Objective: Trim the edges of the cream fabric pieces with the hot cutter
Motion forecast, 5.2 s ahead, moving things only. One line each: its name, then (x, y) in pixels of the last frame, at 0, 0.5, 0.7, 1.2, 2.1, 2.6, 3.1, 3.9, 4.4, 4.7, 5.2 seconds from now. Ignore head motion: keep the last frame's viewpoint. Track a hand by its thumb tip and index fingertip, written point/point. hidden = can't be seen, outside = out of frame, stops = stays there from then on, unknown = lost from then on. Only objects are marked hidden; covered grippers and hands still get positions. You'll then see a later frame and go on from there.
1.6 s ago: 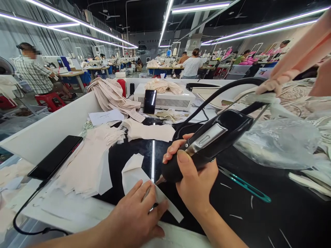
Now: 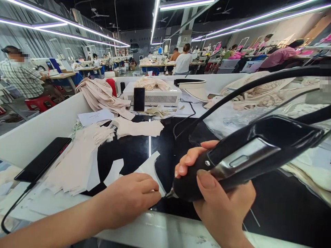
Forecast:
black handheld hot cutter: (246, 158) (235, 155) (231, 154) (214, 151) (210, 142) (210, 138) (211, 151) (212, 153) (210, 154) stops
cream fabric piece: (142, 176) (142, 174) (142, 172) (140, 169) (143, 175) (142, 176) (137, 197) (134, 195) (134, 198) stops
left hand: (148, 193)/(153, 202) (154, 195)/(162, 195) (151, 192)/(161, 193) (149, 188)/(159, 189) (147, 192)/(163, 194) (148, 195)/(163, 197) (143, 175)/(154, 177) (140, 171)/(150, 171) (146, 184)/(152, 186) (144, 185)/(153, 187) (146, 186)/(154, 189)
right hand: (197, 162)/(204, 147) (190, 161)/(199, 146) (188, 160)/(198, 145) (183, 156)/(192, 142) (176, 145)/(188, 137) (174, 144)/(185, 134) (178, 156)/(188, 143) (175, 157)/(188, 145) (176, 157)/(188, 144) stops

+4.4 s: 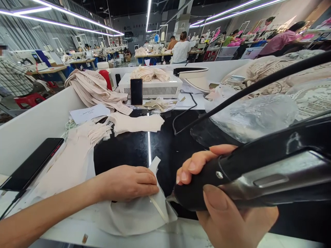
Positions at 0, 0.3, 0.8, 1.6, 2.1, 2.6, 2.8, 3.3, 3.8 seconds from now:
black handheld hot cutter: (261, 172) (262, 172) (263, 167) (258, 153) (255, 152) (255, 156) (256, 157) (252, 145) (243, 135)
cream fabric piece: (139, 208) (138, 208) (139, 210) (141, 217) (142, 215) (141, 216) (142, 217) (143, 221) (143, 219)
left hand: (151, 191)/(158, 191) (149, 191)/(159, 193) (151, 193)/(160, 195) (154, 199)/(164, 201) (149, 175)/(162, 184) (143, 175)/(157, 185) (141, 176)/(157, 186) (143, 179)/(158, 191) (143, 177)/(159, 188)
right hand: (201, 174)/(213, 151) (204, 176)/(216, 151) (205, 173)/(215, 150) (202, 163)/(213, 143) (199, 164)/(211, 144) (201, 168)/(213, 145) (199, 165)/(212, 145) (193, 153)/(207, 137) (180, 141)/(197, 130)

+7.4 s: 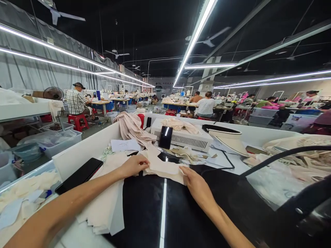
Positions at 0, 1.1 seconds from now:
left hand: (153, 164)/(149, 165) (151, 161)/(152, 158)
right hand: (179, 171)/(177, 166) (191, 187)/(171, 169)

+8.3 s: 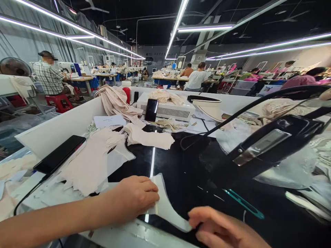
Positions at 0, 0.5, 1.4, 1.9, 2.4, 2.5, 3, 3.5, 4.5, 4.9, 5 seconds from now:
black handheld hot cutter: (261, 148) (252, 149) (238, 149) (241, 150) (239, 152) stops
cream fabric piece: (158, 203) (164, 216) (142, 205) (142, 206) (141, 206) (140, 206) (138, 202) stops
left hand: (155, 202)/(156, 203) (164, 203)/(169, 208) (170, 203)/(176, 201) (170, 204)/(173, 203) (170, 207)/(175, 201) (170, 207)/(175, 201) (170, 202)/(175, 202) (169, 202)/(174, 201) stops

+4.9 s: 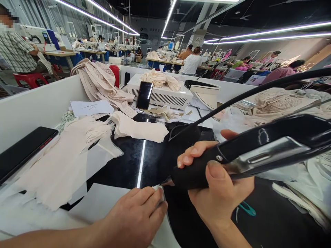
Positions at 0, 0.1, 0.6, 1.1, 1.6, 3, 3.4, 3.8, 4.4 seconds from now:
black handheld hot cutter: (251, 153) (251, 154) (263, 156) hidden hidden outside outside hidden hidden
cream fabric piece: (122, 208) (121, 208) (118, 208) (119, 191) (120, 192) (119, 190) (119, 190) (119, 187) (120, 186)
left hand: (159, 208)/(165, 201) (160, 208)/(164, 202) (158, 205)/(164, 198) (166, 212)/(170, 201) (181, 235)/(178, 217) (170, 225)/(173, 211) (169, 225)/(174, 212) (170, 222)/(174, 207) (163, 205)/(166, 208)
right hand: (204, 154)/(225, 132) (207, 156)/(226, 134) (212, 155)/(235, 134) (286, 212)/(309, 165) (273, 208)/(293, 169) (270, 199)/(275, 179) (272, 202)/(271, 179) (277, 206)/(291, 173) (286, 224)/(303, 182)

